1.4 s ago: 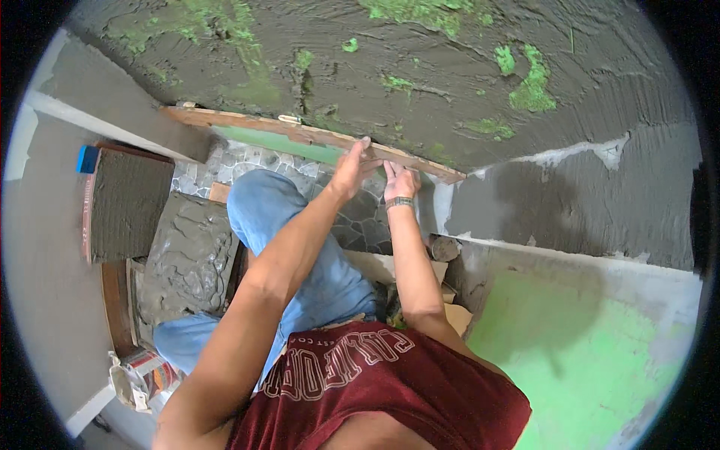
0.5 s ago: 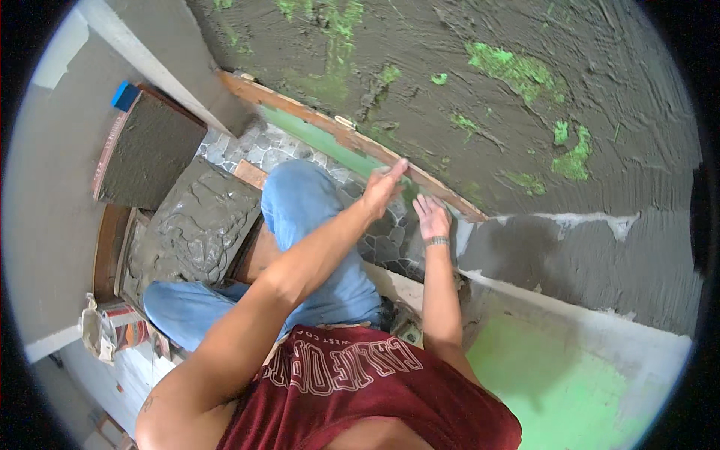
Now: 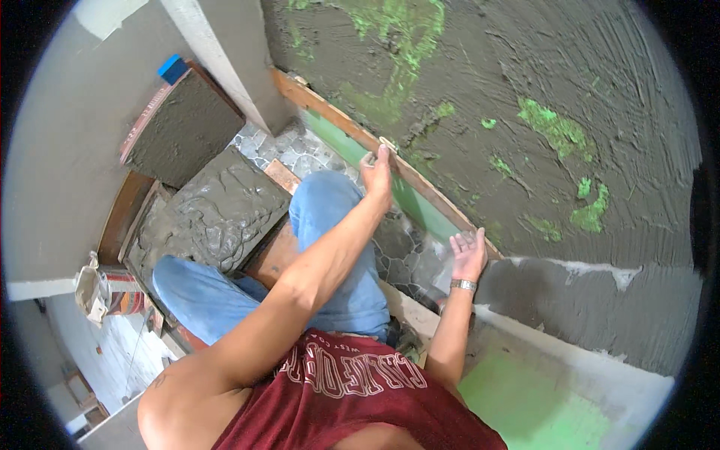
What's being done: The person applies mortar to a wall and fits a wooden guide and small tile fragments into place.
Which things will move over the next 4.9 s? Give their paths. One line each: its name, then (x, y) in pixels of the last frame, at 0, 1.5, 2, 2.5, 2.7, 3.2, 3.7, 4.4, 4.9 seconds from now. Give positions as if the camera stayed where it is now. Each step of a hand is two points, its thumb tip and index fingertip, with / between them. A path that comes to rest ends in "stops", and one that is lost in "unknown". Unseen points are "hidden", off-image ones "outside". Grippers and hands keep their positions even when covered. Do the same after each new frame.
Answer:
small folded cardboard shim: hidden hidden hidden hidden hidden (285, 134) (244, 181) (248, 188) (249, 194)
left hand: (384, 150)/(372, 153) (282, 94)/(287, 91) (283, 95)/(292, 92) (287, 100)/(297, 97) (299, 102)/(300, 95) (283, 140)/(286, 135) (231, 191)/(243, 180) (249, 199)/(241, 180) (244, 194)/(245, 187)
right hand: (482, 231)/(473, 230) (479, 235)/(471, 238) (481, 238)/(473, 241) (486, 239)/(475, 242) (487, 238)/(476, 242) (459, 241)/(452, 246) (242, 181)/(245, 166) (260, 183)/(259, 177) (258, 195)/(262, 187)

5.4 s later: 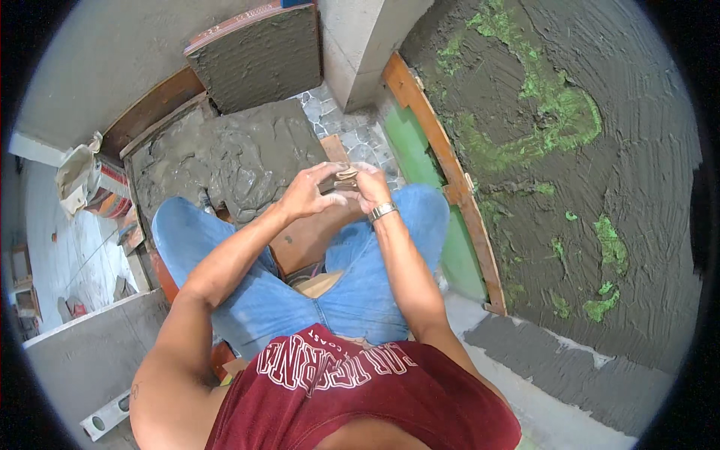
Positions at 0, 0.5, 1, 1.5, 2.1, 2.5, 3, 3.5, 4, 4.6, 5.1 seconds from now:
small folded cardboard shim: (347, 177) (338, 158) (334, 153) (344, 159) (330, 158) (346, 131) hidden hidden hidden (367, 107) (367, 109)
left hand: (343, 193)/(345, 166) (336, 163)/(334, 160) (335, 164)/(338, 153) (338, 162)/(343, 156) (322, 162)/(325, 154) (338, 132)/(340, 126) (383, 121)/(398, 119) (392, 105)/(396, 104) (400, 103)/(401, 98) (354, 102)/(358, 101) (360, 109)/(364, 109)
right hand: (351, 172)/(344, 166) (354, 158)/(340, 155) (340, 166)/(337, 159) (352, 160)/(350, 154) (329, 169)/(332, 168) (344, 135)/(351, 132) (375, 134)/(387, 128) (351, 126)/(357, 119) (349, 130)/(355, 125) (378, 110)/(378, 103) (375, 114)/(373, 103)

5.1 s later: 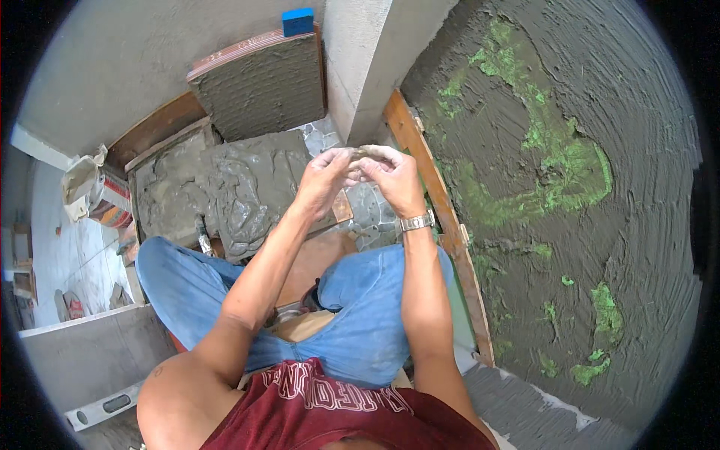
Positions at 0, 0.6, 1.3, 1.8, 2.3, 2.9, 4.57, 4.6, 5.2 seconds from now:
small folded cardboard shim: (357, 157) (345, 162) (347, 155) (333, 168) (316, 167) (315, 171) (328, 163) (327, 163) (331, 170)
left hand: (349, 157)/(355, 156) (348, 165)/(335, 136) (338, 170)/(335, 153) (328, 191)/(329, 186) (315, 173)/(315, 163) (318, 179)/(318, 170) (324, 167)/(327, 166) (324, 167)/(326, 166) (327, 160)/(331, 174)
right hand: (363, 164)/(363, 150) (360, 156)/(357, 150) (362, 148)/(350, 156) (347, 157)/(341, 159) (319, 187)/(325, 162) (332, 175)/(327, 172) (336, 171)/(335, 173) stops

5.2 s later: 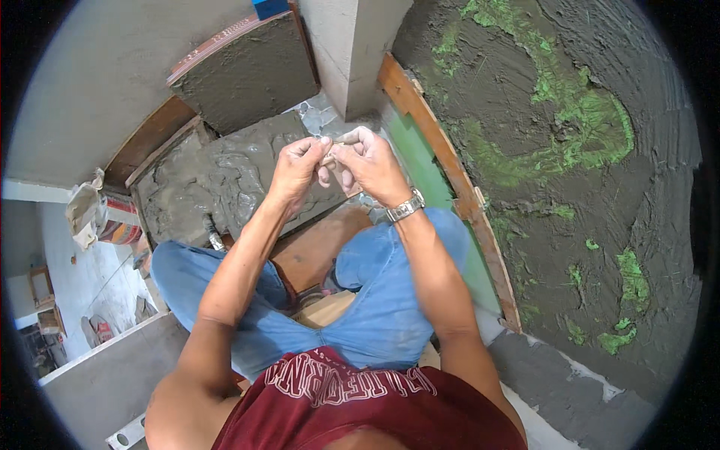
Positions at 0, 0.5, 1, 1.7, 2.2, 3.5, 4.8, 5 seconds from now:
small folded cardboard shim: (332, 150) (387, 131) hidden hidden hidden hidden hidden hidden
left hand: (326, 139)/(333, 153) (381, 130)/(390, 131) (400, 115)/(405, 112) (398, 106)/(405, 101) (397, 104)/(395, 102) (421, 130)/(416, 119) (332, 278)/(339, 266) (323, 218)/(319, 196)
right hand: (335, 148)/(340, 148) (405, 117)/(409, 120) (419, 110)/(417, 117) (419, 115)/(416, 121) (386, 121)/(389, 130) (494, 307)/(490, 303) (413, 269)/(456, 237) (396, 267)/(448, 233)

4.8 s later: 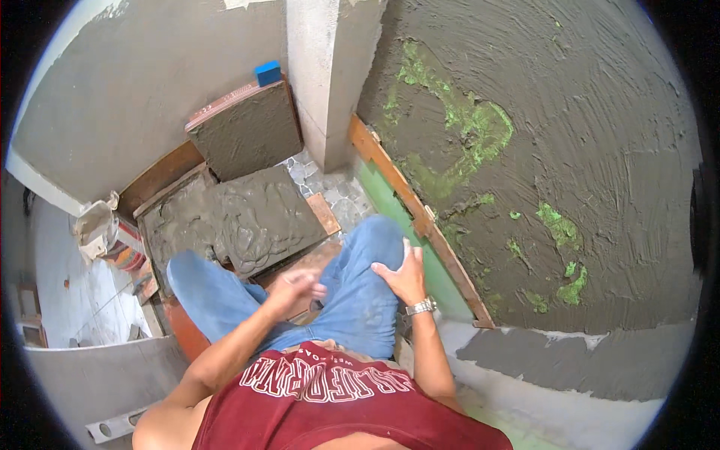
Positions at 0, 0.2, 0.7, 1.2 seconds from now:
left hand: (315, 282)/(320, 276) (306, 237)/(302, 224) (359, 128)/(357, 144) (366, 131)/(360, 142)
right hand: (378, 268)/(409, 241) (364, 266)/(401, 237) (361, 262)/(405, 234) unknown

